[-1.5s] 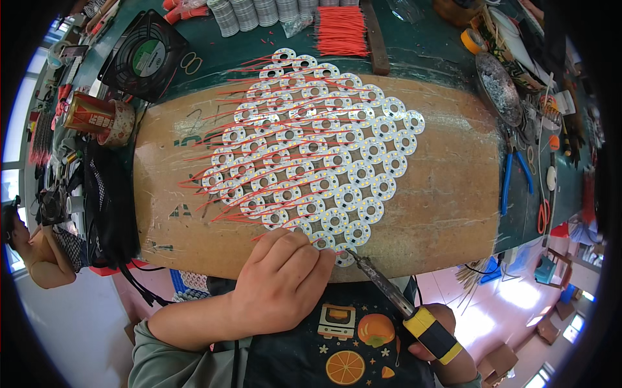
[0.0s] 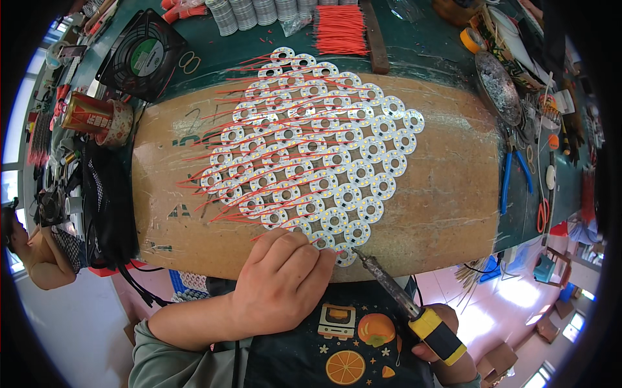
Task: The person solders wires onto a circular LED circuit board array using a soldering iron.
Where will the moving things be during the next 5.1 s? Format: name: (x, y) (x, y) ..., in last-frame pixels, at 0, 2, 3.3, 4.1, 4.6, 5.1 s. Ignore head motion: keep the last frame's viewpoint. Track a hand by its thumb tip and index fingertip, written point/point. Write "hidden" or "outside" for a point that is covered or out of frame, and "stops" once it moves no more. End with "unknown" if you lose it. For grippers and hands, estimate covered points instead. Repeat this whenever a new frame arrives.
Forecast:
left hand: (314, 270)/(330, 253) (321, 276)/(332, 264) (320, 277)/(331, 265) (320, 282)/(339, 265) stops

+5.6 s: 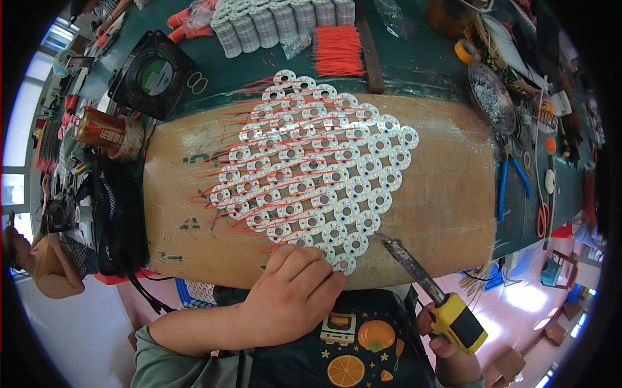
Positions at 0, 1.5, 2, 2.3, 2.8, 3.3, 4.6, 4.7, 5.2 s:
yellow soldering gun: (448, 312) (482, 233) (481, 231) (481, 231) (485, 228) (488, 230) (414, 309) stops
small bunch of red wires: hidden hidden (331, 56) (326, 57) (313, 78) (294, 115) (332, 251) stops
left hand: (325, 290)/(338, 276) (329, 62)/(327, 62) (327, 58)/(326, 54) (324, 59)/(321, 54) (310, 78)/(306, 75) (283, 117)/(281, 111) (302, 264)/(324, 240) stops
right hand: (424, 344)/(423, 326) (468, 283)/(450, 228) (465, 281)/(450, 227) (465, 281)/(449, 228) (472, 283)/(452, 226) (473, 281)/(456, 227) (393, 345)/(393, 313) (392, 343)/(393, 312) (393, 336)/(393, 314)

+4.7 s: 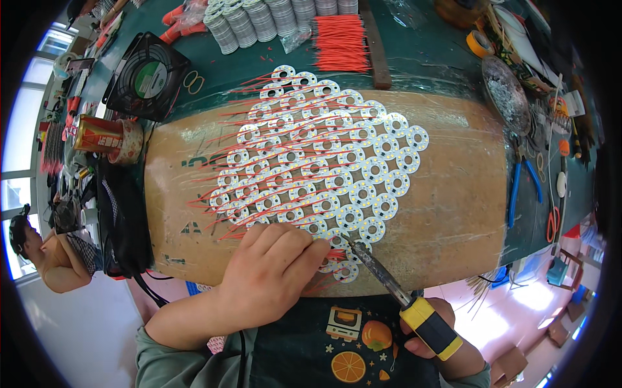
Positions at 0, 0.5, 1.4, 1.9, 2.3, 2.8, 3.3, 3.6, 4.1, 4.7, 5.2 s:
yellow soldering gun: (418, 313) (417, 314) (424, 316) (425, 319) (422, 321) (419, 321) (421, 321) (428, 320) (434, 320) (429, 321) (428, 321)
small bunch of red wires: (334, 254) (334, 253) (335, 251) (337, 257) (337, 259) (336, 259) (336, 259) (335, 258) (354, 265) (354, 259) (353, 259)
left hand: (303, 267)/(325, 244) (302, 263)/(323, 242) (309, 266)/(323, 241) (307, 277)/(327, 251) (308, 274)/(327, 254) (309, 272)/(327, 254) (309, 270)/(327, 253) (308, 269)/(326, 253) (324, 279)/(343, 260) (325, 274)/(345, 253) (325, 271)/(345, 253)
right hand: (393, 347)/(396, 316) (394, 341)/(396, 319) (399, 345)/(410, 329) (400, 345)/(411, 329) (398, 349)/(412, 333) (398, 348)/(413, 335) (399, 347)/(415, 336) (402, 347)/(416, 334) (409, 346)/(417, 327) (404, 351)/(406, 324) (406, 351)/(419, 333)

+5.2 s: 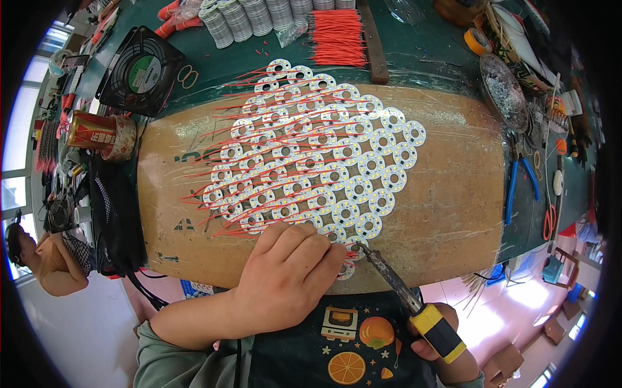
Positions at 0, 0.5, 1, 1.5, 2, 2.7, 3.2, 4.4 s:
yellow soldering gun: (426, 318) (434, 320) (431, 325) (427, 324) (430, 322) (440, 314) (433, 319) (447, 307)
left hand: (321, 269)/(342, 250) (322, 273)/(343, 254) (323, 283)/(346, 262) (325, 277)/(346, 260) (334, 279)/(344, 258) (334, 280)/(344, 258) (325, 277)/(346, 259) (325, 275)/(347, 261)
right hand: (404, 349)/(416, 330) (409, 350)/(417, 324) (408, 352)/(418, 331) (405, 354)/(412, 328) (410, 352)/(417, 329) (415, 345)/(416, 321) (413, 354)/(418, 326) (415, 344)/(417, 314)

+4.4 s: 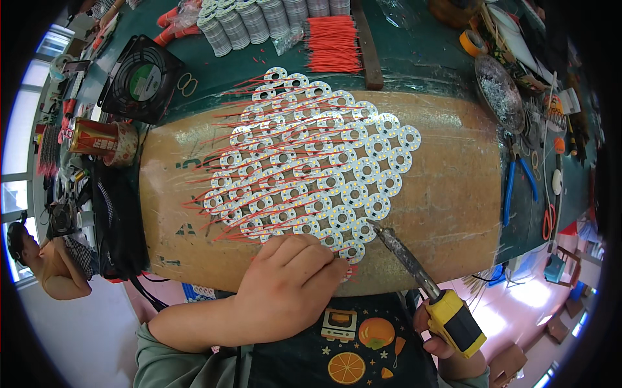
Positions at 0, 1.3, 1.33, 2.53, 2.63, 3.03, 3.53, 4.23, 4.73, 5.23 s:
yellow soldering gun: (445, 308) (427, 292) (427, 292) (432, 295) (432, 296) (429, 299) (429, 300) (426, 301) (432, 302) (439, 300)
small bunch of red wires: (349, 270) (335, 234) (335, 234) (333, 235) (333, 235) (338, 239) (339, 240) (339, 240) (339, 240) (346, 246)
left hand: (323, 278)/(344, 265) (305, 240)/(329, 226) (305, 239)/(329, 226) (312, 240)/(329, 224) (311, 241)/(330, 225) (309, 248)/(334, 231) (310, 247)/(333, 233) (309, 248)/(332, 233) (312, 247)/(333, 233) (318, 251)/(341, 237)
right hand: (414, 345)/(416, 316) (414, 329)/(414, 314) (414, 328)/(414, 314) (413, 332)/(416, 314) (415, 333)/(416, 315) (412, 335)/(416, 319) (412, 335)/(416, 320) (409, 334)/(415, 320) (411, 337)/(417, 320) (413, 340)/(416, 308)

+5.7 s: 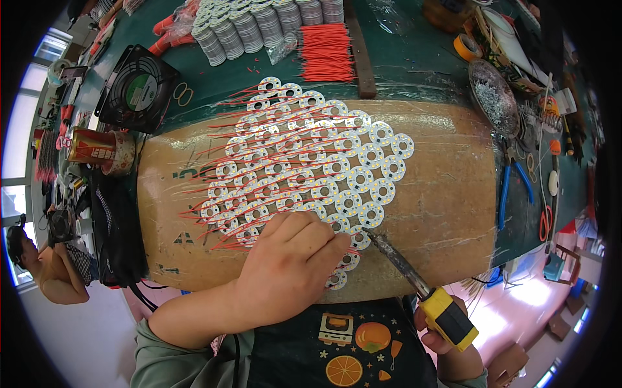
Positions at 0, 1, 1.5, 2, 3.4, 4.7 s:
right hand: (412, 339)/(415, 312) (412, 342)/(418, 322) (410, 342)/(418, 324) (410, 344)/(417, 321) (412, 346)/(421, 324) (414, 345)/(416, 315)

